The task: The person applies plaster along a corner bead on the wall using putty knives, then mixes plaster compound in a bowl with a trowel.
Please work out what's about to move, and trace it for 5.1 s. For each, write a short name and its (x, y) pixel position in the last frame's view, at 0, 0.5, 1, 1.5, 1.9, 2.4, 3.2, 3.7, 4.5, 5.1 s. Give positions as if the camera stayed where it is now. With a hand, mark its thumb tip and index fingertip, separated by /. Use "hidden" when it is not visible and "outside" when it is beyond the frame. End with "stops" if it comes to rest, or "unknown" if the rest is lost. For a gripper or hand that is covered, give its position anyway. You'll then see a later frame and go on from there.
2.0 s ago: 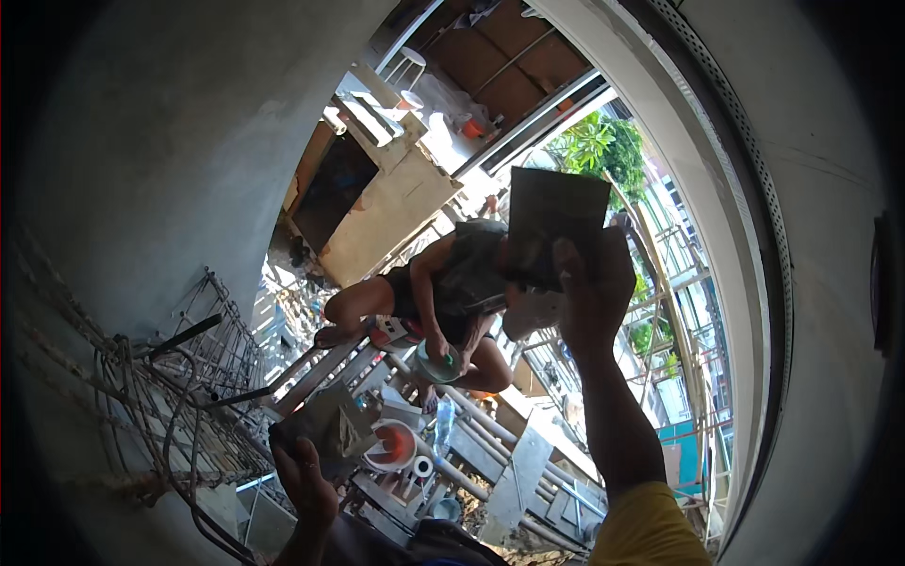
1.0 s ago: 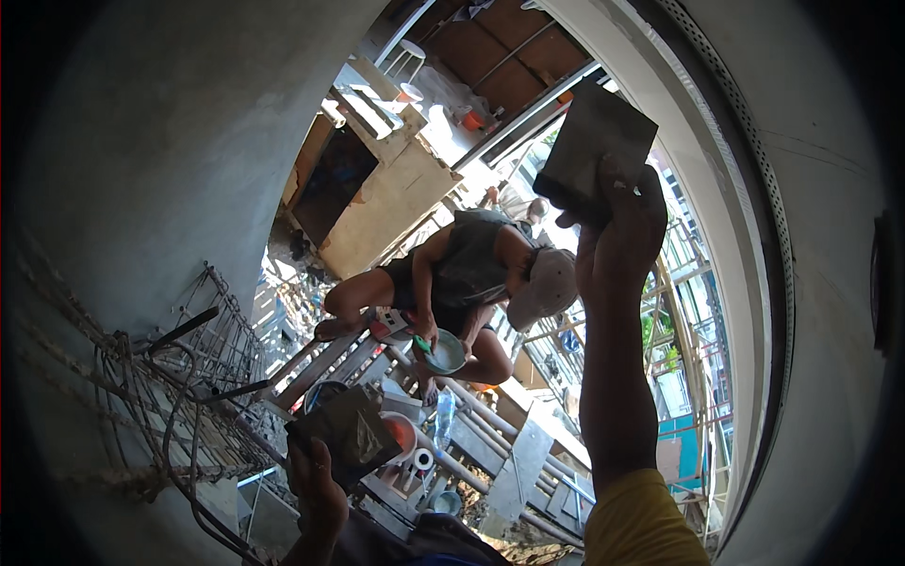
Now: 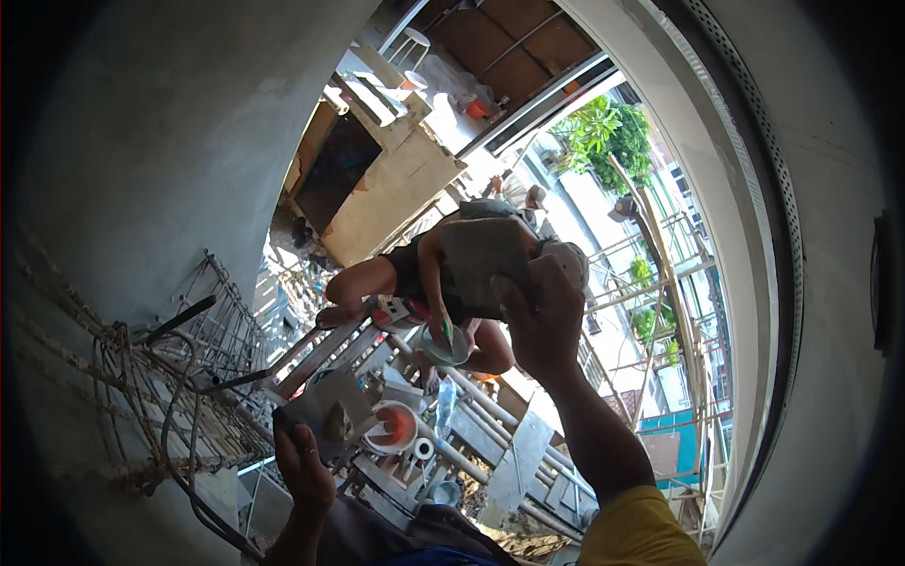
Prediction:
wide steel putty knife with black grip: (485, 266) (708, 129) (701, 142) (667, 158) (445, 417) (419, 437) (410, 415) (467, 375) (700, 207) (745, 188)
wide steel putty knife with black grip: (324, 416) (346, 418) (351, 423) (360, 424) (374, 423) (338, 401) (369, 420) (345, 408) (359, 426) (369, 431)
left hand: (296, 428)/(294, 409) (318, 427)/(314, 408) (322, 436)/(313, 417) (328, 432)/(319, 406) (337, 417)/(342, 388) (317, 429)/(315, 424) (335, 415)/(350, 398) (316, 408)/(310, 382) (325, 428)/(326, 405) (339, 432)/(340, 414)
right hand: (500, 284)/(512, 281) (685, 142)/(712, 129) (685, 161)/(705, 147) (680, 173)/(673, 165) (450, 405)/(463, 403) (426, 427)/(434, 431) (434, 425)/(433, 418) (479, 374)/(477, 365) (715, 231)/(713, 224) (752, 209)/(753, 208)

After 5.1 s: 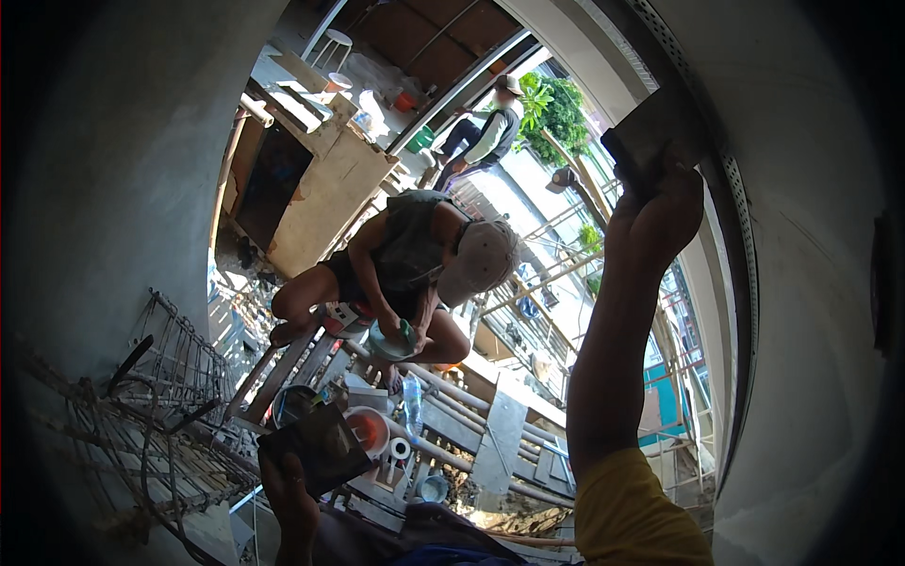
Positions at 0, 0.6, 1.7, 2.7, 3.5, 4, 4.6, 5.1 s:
wide steel putty knife with black grip: (655, 137) (410, 422) (667, 181) (407, 419) (433, 320) (647, 148) (490, 235) (407, 405)
left hand: (287, 456)/(288, 438) (285, 445)/(280, 424) (282, 456)/(282, 439) (285, 445)/(297, 424) (272, 459)/(266, 437) (289, 454)/(282, 437) (288, 458)/(276, 432) (280, 445)/(279, 422)
right hand: (666, 157)/(667, 156) (418, 409)/(417, 401) (685, 207)/(683, 197) (402, 405)/(408, 407) (448, 321)/(457, 312) (648, 166)/(665, 156) (511, 227)/(507, 225) (406, 390)/(410, 387)

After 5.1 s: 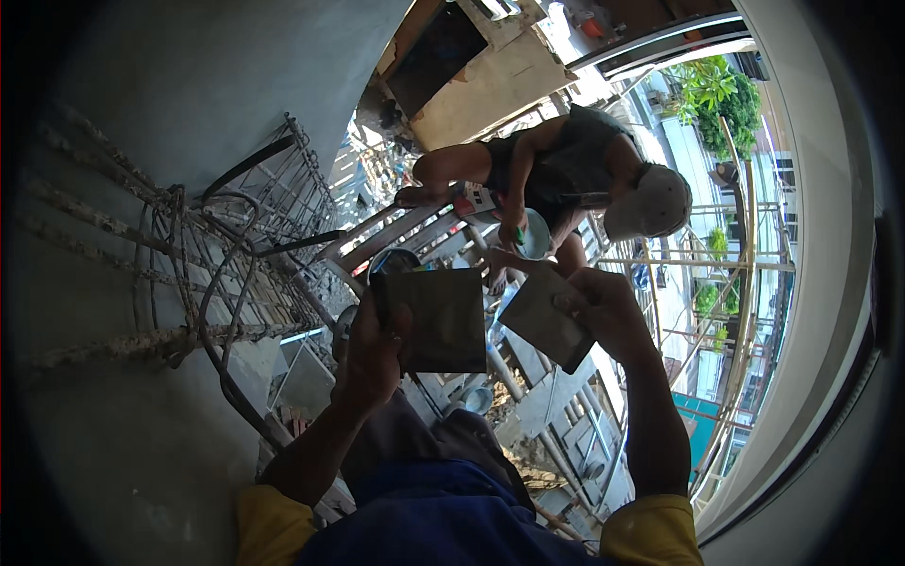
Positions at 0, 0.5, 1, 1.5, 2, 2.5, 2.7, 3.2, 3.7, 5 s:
wide steel putty knife with black grip: (550, 318) (620, 226) (854, 150) (799, 141) (548, 289) (492, 316) (556, 240) (831, 87) hidden hidden
wide steel putty knife with black grip: (431, 321) (408, 319) (423, 322) (430, 328) (423, 318) (411, 316) (401, 311) (411, 315) (415, 323) (418, 326)
left hand: (398, 306)/(402, 279) (389, 321)/(380, 296) (405, 319)/(393, 297) (405, 322)/(397, 292) (386, 299)/(395, 273) (400, 321)/(388, 297) (378, 315)/(365, 288) (389, 317)/(371, 295) (396, 323)/(382, 303) (392, 325)/(382, 306)
right hand: (558, 302)/(563, 301) (640, 228)/(647, 228) (861, 173)/(861, 173) (819, 161)/(812, 150) (555, 281)/(561, 277) (506, 318)/(514, 306) (570, 247)/(585, 241) unknown

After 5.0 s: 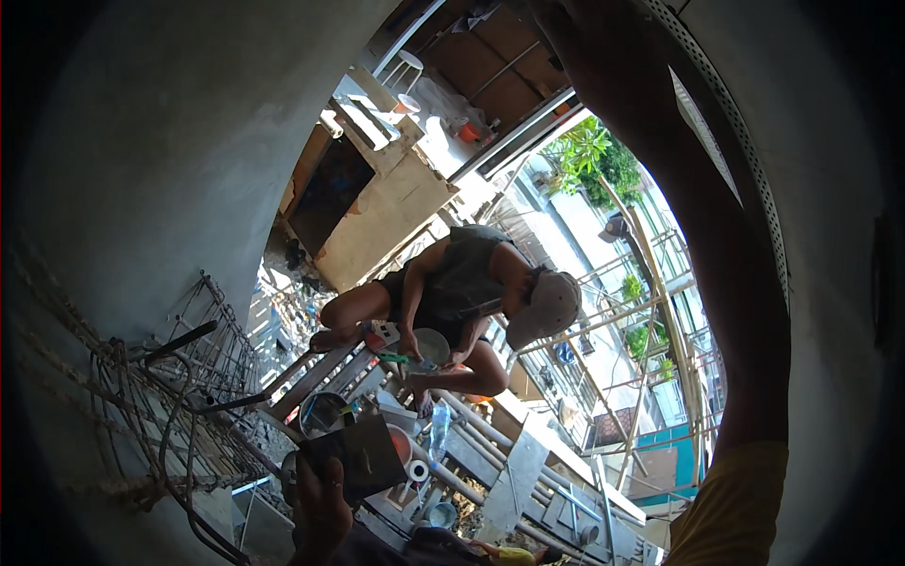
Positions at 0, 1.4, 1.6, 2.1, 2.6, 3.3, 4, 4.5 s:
wide steel putty knife with black grip: (554, 17) (636, 50) (650, 73) (690, 125) (699, 156) (715, 176) (730, 186) (693, 135)
wide steel putty knife with black grip: (353, 458) (366, 463) (366, 463) (367, 464) (367, 463) (370, 467) (373, 471) (374, 476)
left hand: (332, 461)/(321, 447) (346, 464)/(337, 451) (346, 467)/(336, 453) (346, 465)/(335, 452) (340, 468)/(327, 449) (346, 470)/(329, 451) (345, 473)/(335, 453) (353, 476)/(339, 460)
right hand: (556, 49)/(546, 5) (657, 79)/(650, 55) (668, 99)/(663, 75) (707, 156)/(703, 129) (708, 196)/(702, 159) (719, 198)/(715, 161) (739, 210)/(727, 175) (731, 168)/(701, 123)

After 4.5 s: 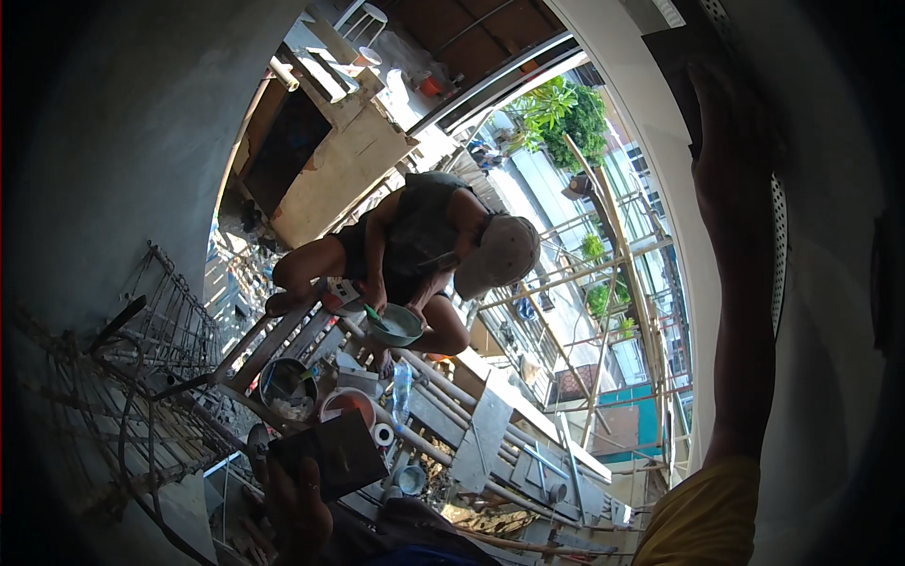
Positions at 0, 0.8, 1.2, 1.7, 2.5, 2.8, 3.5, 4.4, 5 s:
wide steel putty knife with black grip: (686, 78) (714, 118) (694, 73) (728, 163) (454, 488) (437, 441) (438, 439) (727, 251) (740, 240)
wide steel putty knife with black grip: (331, 457) (336, 457) (346, 457) (340, 459) (363, 463) (350, 477) (357, 453) (344, 455) (346, 455)
left hand: (308, 460)/(293, 442) (311, 462)/(293, 439) (318, 462)/(299, 436) (316, 464)/(301, 441) (320, 455)/(329, 429) (303, 462)/(325, 432) (337, 463)/(322, 446) (318, 462)/(301, 436) (319, 463)/(303, 436)
right hand: (725, 119)/(697, 65) (730, 160)/(716, 107) (712, 123)/(697, 71) (736, 201)/(727, 152) (481, 501)/(476, 493) (459, 461)/(447, 450) (453, 435)/(463, 433) (724, 282)/(728, 261) (739, 258)/(742, 244)

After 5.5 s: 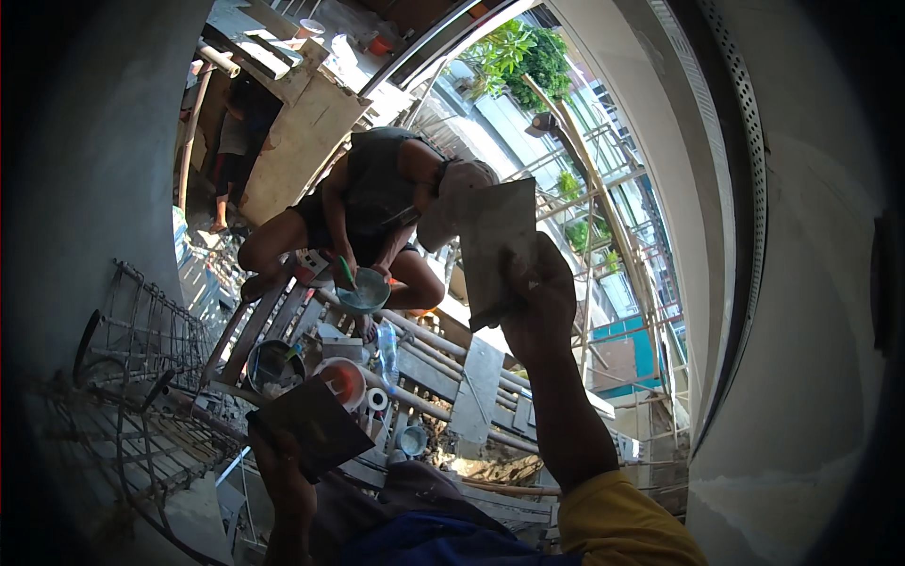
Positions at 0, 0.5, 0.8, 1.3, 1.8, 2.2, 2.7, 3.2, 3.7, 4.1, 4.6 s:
wide steel putty knife with black grip: (499, 250) (408, 376) (375, 427) (353, 392) (364, 380) (362, 393) (528, 66) outside outside outside hidden
wide steel putty knife with black grip: (311, 429) (306, 413) (304, 401) (327, 428) (314, 417) (298, 398) (291, 411) (304, 415) stops
left hand: (282, 430)/(273, 405) (277, 415)/(276, 395) (289, 426)/(274, 417) (329, 441)/(315, 417) (279, 412)/(294, 390) (285, 420)/(272, 402) (276, 433)/(270, 415) (292, 439)/(282, 424) stops
right hand: (523, 270)/(510, 254) (417, 369)/(423, 377) (382, 416)/(385, 422) (370, 378)/(363, 383) (393, 402)/(384, 397) (387, 388)/(385, 381) (519, 88)/(527, 107) outside unknown

